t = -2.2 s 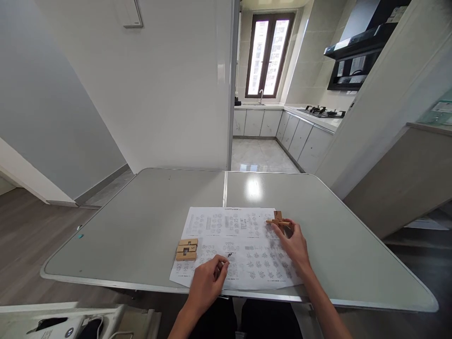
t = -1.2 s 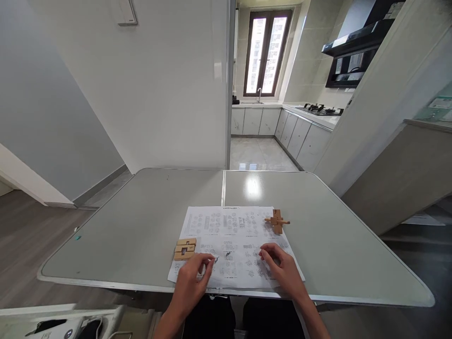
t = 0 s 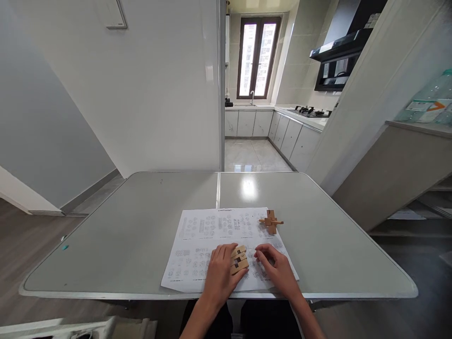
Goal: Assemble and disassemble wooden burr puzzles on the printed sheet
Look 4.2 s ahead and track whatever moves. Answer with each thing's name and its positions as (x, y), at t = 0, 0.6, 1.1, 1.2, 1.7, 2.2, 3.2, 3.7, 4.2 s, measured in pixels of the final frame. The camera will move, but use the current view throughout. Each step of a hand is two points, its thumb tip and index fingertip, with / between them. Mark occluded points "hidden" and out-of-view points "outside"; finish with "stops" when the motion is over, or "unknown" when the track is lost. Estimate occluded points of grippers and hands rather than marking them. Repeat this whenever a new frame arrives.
light wooden notched bar: (238, 250) (238, 250) (237, 251) (237, 251) (238, 249) (235, 243) (234, 250) (231, 248) (218, 249)
light wooden notched bar: (240, 266) (241, 266) (239, 267) (239, 267) (246, 262) (250, 257) (253, 260) (251, 263) (258, 258)
left hand: (244, 268)/(240, 247) (231, 254)/(231, 247) (231, 254)/(230, 249) (231, 254)/(230, 249) (231, 251)/(230, 245) (235, 246)/(232, 247) (233, 251)/(243, 259) (233, 255)/(241, 256) (219, 254)/(223, 255)
right hand: (258, 251)/(257, 253) (257, 251)/(256, 253) (239, 269)/(246, 253) (235, 271)/(245, 251) (242, 265)/(249, 251) (247, 262)/(254, 248) (269, 261)/(254, 250) (270, 266)/(254, 251) (260, 266)/(262, 249)

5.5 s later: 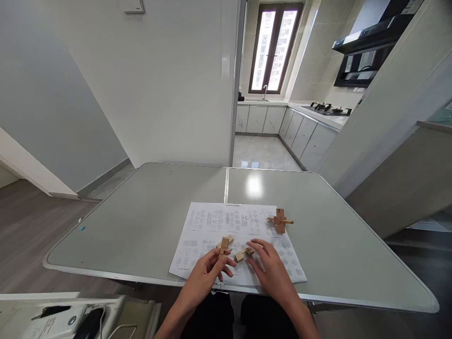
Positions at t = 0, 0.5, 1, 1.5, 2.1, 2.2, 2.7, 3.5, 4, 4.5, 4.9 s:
light wooden notched bar: (224, 249) (224, 249) (237, 262) (242, 266) (244, 278) (244, 278) (239, 277) (230, 275) (212, 268) (206, 264) (218, 267)
light wooden notched bar: (244, 253) (245, 256) (239, 267) (241, 269) (245, 266) (245, 267) (238, 266) (227, 266) (210, 261) (205, 256) (216, 258)
light wooden notched bar: (230, 240) (230, 240) (230, 240) (230, 240) (230, 240) (230, 240) (230, 240) (230, 240) (225, 244) (237, 253) (248, 274)
left hand: (228, 254)/(233, 255) (228, 256)/(229, 249) (242, 272)/(237, 247) (247, 279)/(243, 251) (253, 291)/(247, 255) (253, 291)/(248, 258) (238, 265)/(241, 257) (237, 292)/(227, 257) (220, 278)/(207, 255) (215, 276)/(201, 249) (228, 282)/(213, 250)
right hand: (251, 258)/(246, 245) (250, 262)/(246, 258) (248, 270)/(242, 261) (255, 261)/(248, 256) (258, 255)/(248, 255) (258, 254)/(247, 256) (247, 263)/(240, 264) (239, 254)/(230, 265) (223, 253)/(226, 234) (233, 264)/(237, 243) (254, 292)/(238, 257)

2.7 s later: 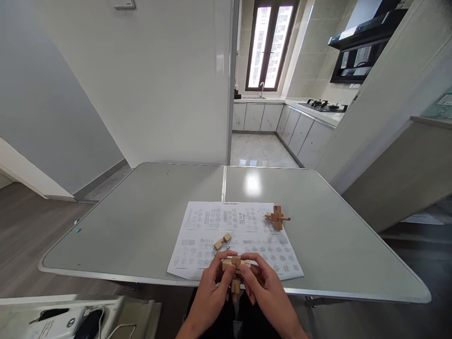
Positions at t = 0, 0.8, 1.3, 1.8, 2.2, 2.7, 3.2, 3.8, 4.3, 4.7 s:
light wooden notched bar: (236, 275) (227, 273) (210, 267) (204, 263) (215, 265) (234, 277) (240, 277) (231, 279) (238, 269) (278, 237)
light wooden notched bar: (236, 264) (224, 265) (208, 260) (203, 256) (213, 257) (233, 267) (240, 275) (230, 275) (235, 268) (277, 235)
light wooden notched bar: (222, 241) (222, 241) (222, 242) (233, 252) (242, 272) (248, 281) (243, 283) (233, 281) (242, 273) (278, 239)
left hand: (235, 264)/(239, 255) (235, 290)/(225, 256) (218, 276)/(205, 254) (213, 274)/(199, 249) (225, 281)/(210, 249) (243, 298)/(233, 257) (248, 304)/(242, 262) (239, 306)/(228, 262) (240, 292)/(237, 251) (197, 241)/(196, 233)
right hand: (244, 261)/(237, 262) (237, 252)/(228, 263) (221, 251)/(224, 233) (230, 262)/(235, 241) (250, 290)/(235, 255) (252, 292)/(237, 265) (246, 289)/(236, 265) (243, 275)/(232, 270) (251, 264)/(241, 260) (288, 238)/(283, 241)

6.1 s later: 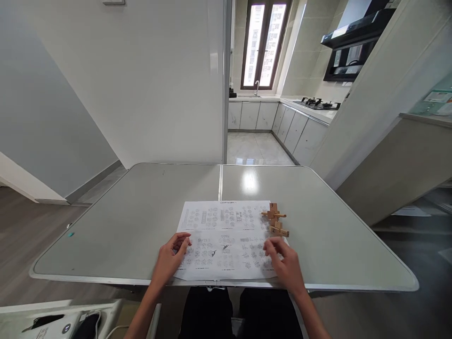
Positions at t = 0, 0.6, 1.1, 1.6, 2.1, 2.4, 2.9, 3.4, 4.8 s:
right hand: (268, 243)/(267, 250) (255, 246)/(253, 254) (255, 246)/(254, 253) (256, 245)/(255, 252) (256, 245)/(255, 253) (256, 245)/(255, 252) (256, 244)/(255, 252) (257, 245)/(256, 253) (273, 220)/(271, 212)

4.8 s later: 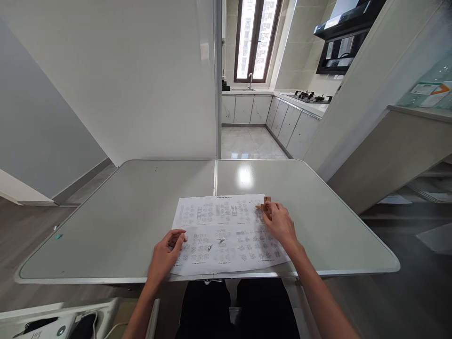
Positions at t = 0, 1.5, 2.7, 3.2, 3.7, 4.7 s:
flat brown slotted wooden piece: (267, 204) (231, 251) (226, 249) (226, 254) (223, 254) (227, 265)
flat brown slotted wooden piece: (267, 208) (226, 252) (223, 260) (226, 260) (229, 254) (230, 268)
flat brown C-notched wooden piece: (263, 208) (227, 254) (223, 242) (225, 249) (235, 252) (236, 263)
left hand: (184, 234)/(186, 235) (221, 255)/(222, 239) (227, 267)/(220, 239) (231, 281)/(220, 236) (234, 275)/(225, 232) (235, 293)/(227, 241)
right hand: (267, 213)/(265, 206) (231, 256)/(230, 246) (234, 251)/(225, 246) (236, 256)/(232, 256) (239, 253)/(232, 253) (241, 266)/(228, 268)

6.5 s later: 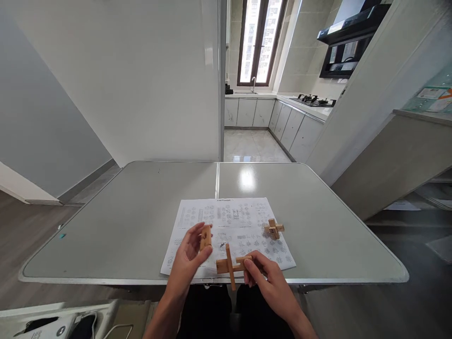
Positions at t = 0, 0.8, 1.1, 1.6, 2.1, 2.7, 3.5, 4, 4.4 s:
flat brown slotted wooden piece: (206, 238) (184, 229) stops
flat brown slotted wooden piece: (230, 266) (237, 256) (226, 265) (181, 249) (173, 238) (175, 236) stops
flat brown C-notched wooden piece: (234, 265) (239, 255) (230, 263) (241, 239) (204, 223) (191, 222) stops
left hand: (209, 243)/(204, 225) (200, 242)/(190, 214) (235, 294)/(232, 234) (193, 261)/(180, 228) (188, 242)/(174, 224) (187, 239)/(173, 221) (218, 248)/(218, 247) (215, 245)/(214, 244) (216, 244)/(215, 244)
right hand: (247, 259)/(246, 275) (253, 251)/(251, 267) (244, 256)/(243, 272) (253, 238)/(250, 249) (212, 221)/(208, 224) (214, 227)/(210, 228) (269, 236)/(267, 231) stops

